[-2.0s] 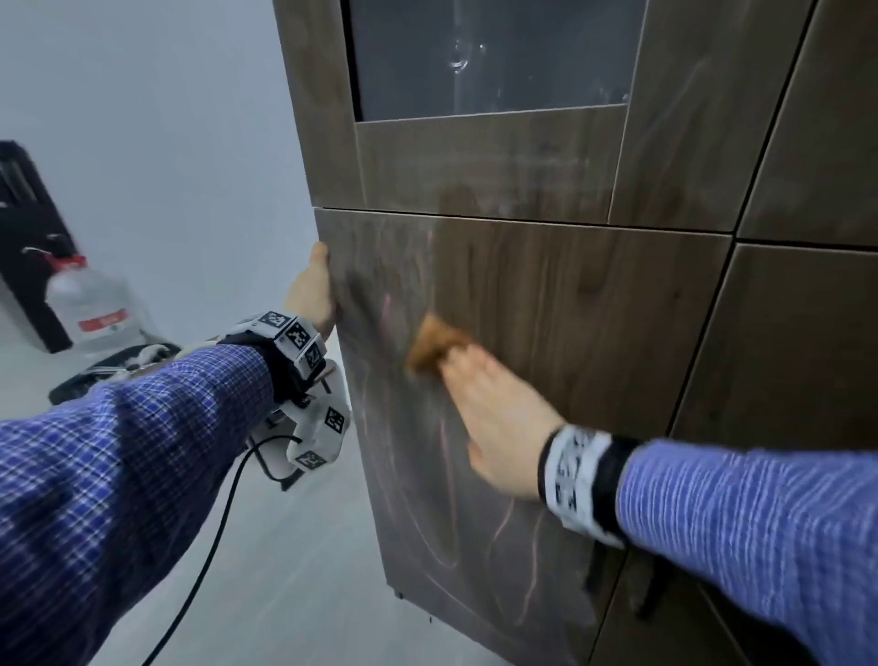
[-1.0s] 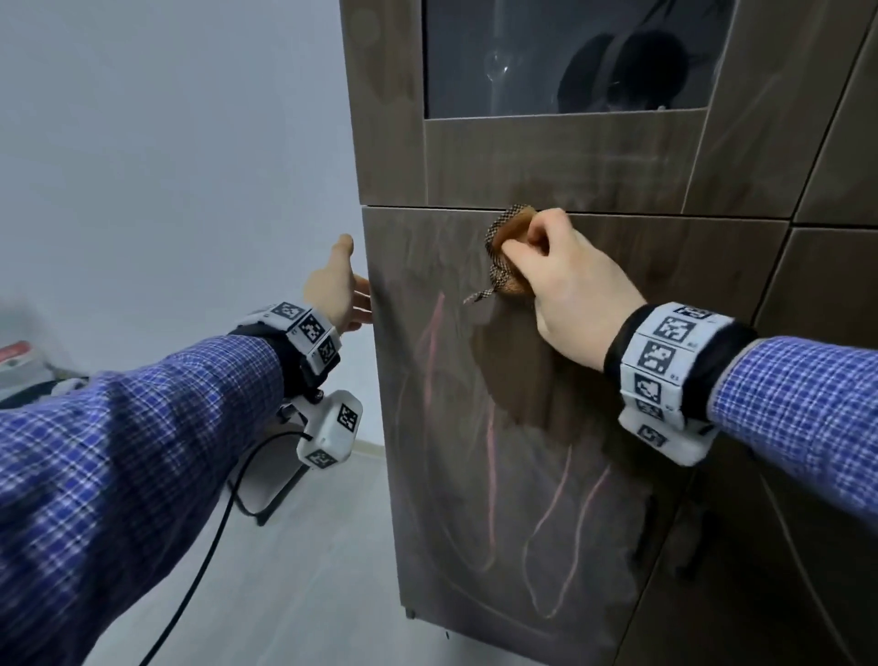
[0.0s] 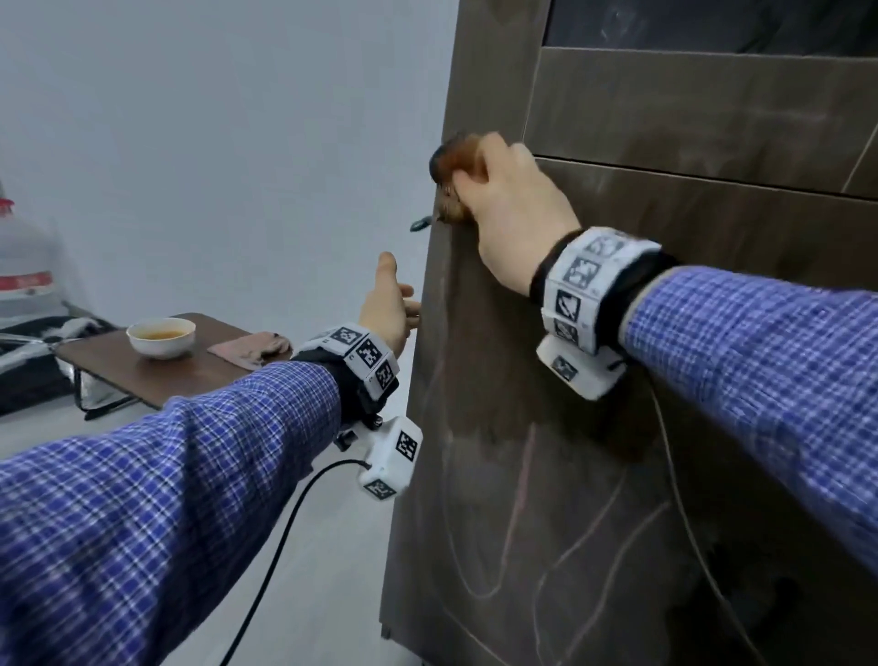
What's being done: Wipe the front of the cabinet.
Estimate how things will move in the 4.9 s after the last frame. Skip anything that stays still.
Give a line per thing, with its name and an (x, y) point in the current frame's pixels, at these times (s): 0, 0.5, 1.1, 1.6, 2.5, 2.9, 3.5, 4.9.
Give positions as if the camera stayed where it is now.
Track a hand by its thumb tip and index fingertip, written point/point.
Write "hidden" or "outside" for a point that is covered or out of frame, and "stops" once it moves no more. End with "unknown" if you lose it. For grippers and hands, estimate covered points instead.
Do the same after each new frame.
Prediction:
orange-brown rag: (454, 176) (476, 172) (441, 164) (507, 228) (389, 433) (391, 546) (464, 474) (410, 629)
left hand: (386, 255)/(423, 294) (377, 264)/(413, 297) (381, 282)/(411, 305) (380, 312)/(420, 350) (360, 453)/(401, 483) (372, 510)/(403, 543) (383, 481)/(413, 503) (372, 533)/(402, 553)
right hand: (487, 203)/(469, 184) (502, 206)/(486, 175) (478, 193)/(456, 168) (536, 271)/(517, 235) (410, 456)/(410, 452) (417, 584)/(405, 555) (490, 498)/(478, 481) (423, 655)/(419, 643)

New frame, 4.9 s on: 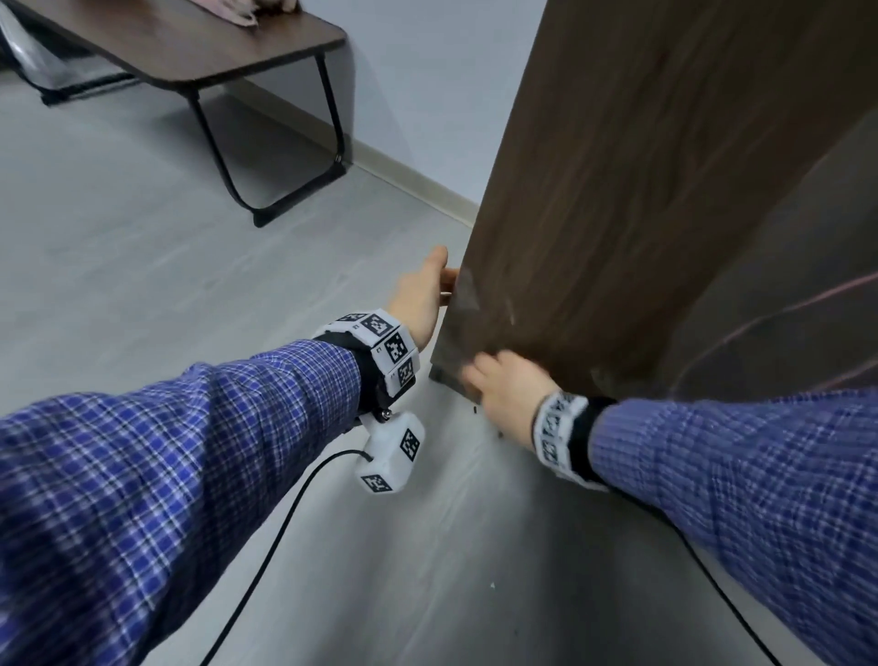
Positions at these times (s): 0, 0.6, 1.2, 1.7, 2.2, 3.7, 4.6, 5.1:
orange-brown rag: (473, 373) (443, 381) (580, 275) (666, 497) (499, 326) (668, 328) outside outside
left hand: (436, 250)/(478, 284) (455, 252)/(478, 284) (499, 308)/(496, 288) (480, 327)/(485, 295) (464, 312)/(482, 309) (610, 231)/(665, 33) (760, 269)/outside (741, 270)/outside
right hand: (490, 401)/(482, 389) (465, 411)/(455, 390) (625, 291)/(609, 286) (703, 527)/(694, 507) (535, 353)/(533, 350) (710, 384)/(677, 358) outside outside

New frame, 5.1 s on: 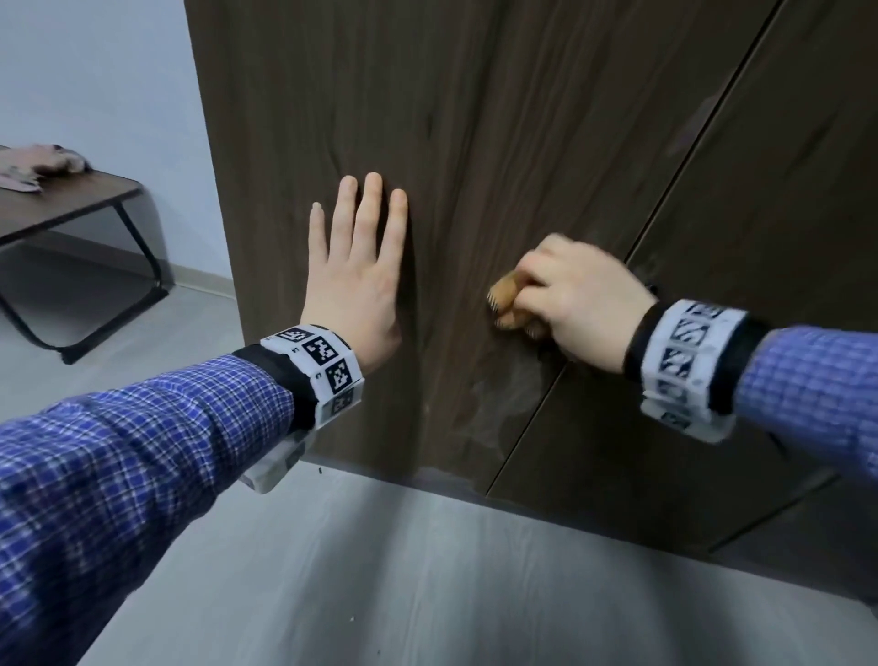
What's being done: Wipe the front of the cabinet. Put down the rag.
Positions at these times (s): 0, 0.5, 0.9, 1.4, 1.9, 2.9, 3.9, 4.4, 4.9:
orange-brown rag: (513, 302) (510, 306) (449, 444) (416, 432) (463, 472) (414, 454) (193, 366) hidden hidden
left hand: (390, 315)/(392, 194) (377, 321)/(390, 205) (388, 338)/(399, 236) (367, 336)/(390, 251) (364, 343)/(381, 268) (348, 375)/(378, 279) (169, 370)/(162, 358) unknown
right hand: (537, 306)/(534, 314) (540, 308)/(538, 315) (474, 460)/(472, 458) (446, 443)/(439, 438) (490, 488)/(498, 488) (442, 461)/(443, 459) (226, 360)/(164, 349) unknown

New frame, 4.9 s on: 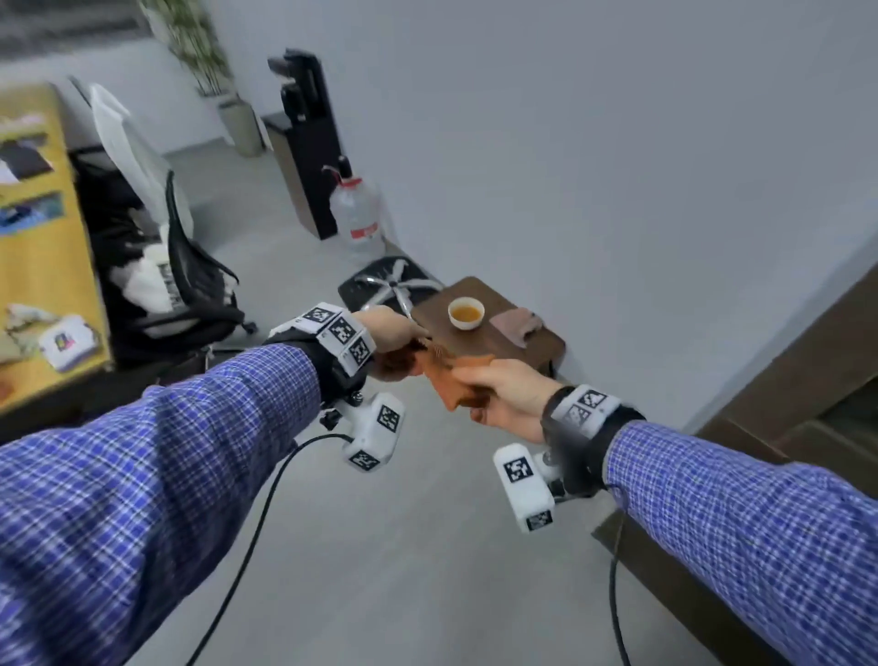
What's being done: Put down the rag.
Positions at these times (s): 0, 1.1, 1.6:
orange-brown rag: (451, 376) (484, 211) (518, 221)
left hand: (430, 340)/(425, 349) (476, 193)/(461, 198) (502, 218)/(503, 216)
right hand: (451, 373)/(445, 368) (497, 208)/(497, 213) (524, 227)/(524, 223)

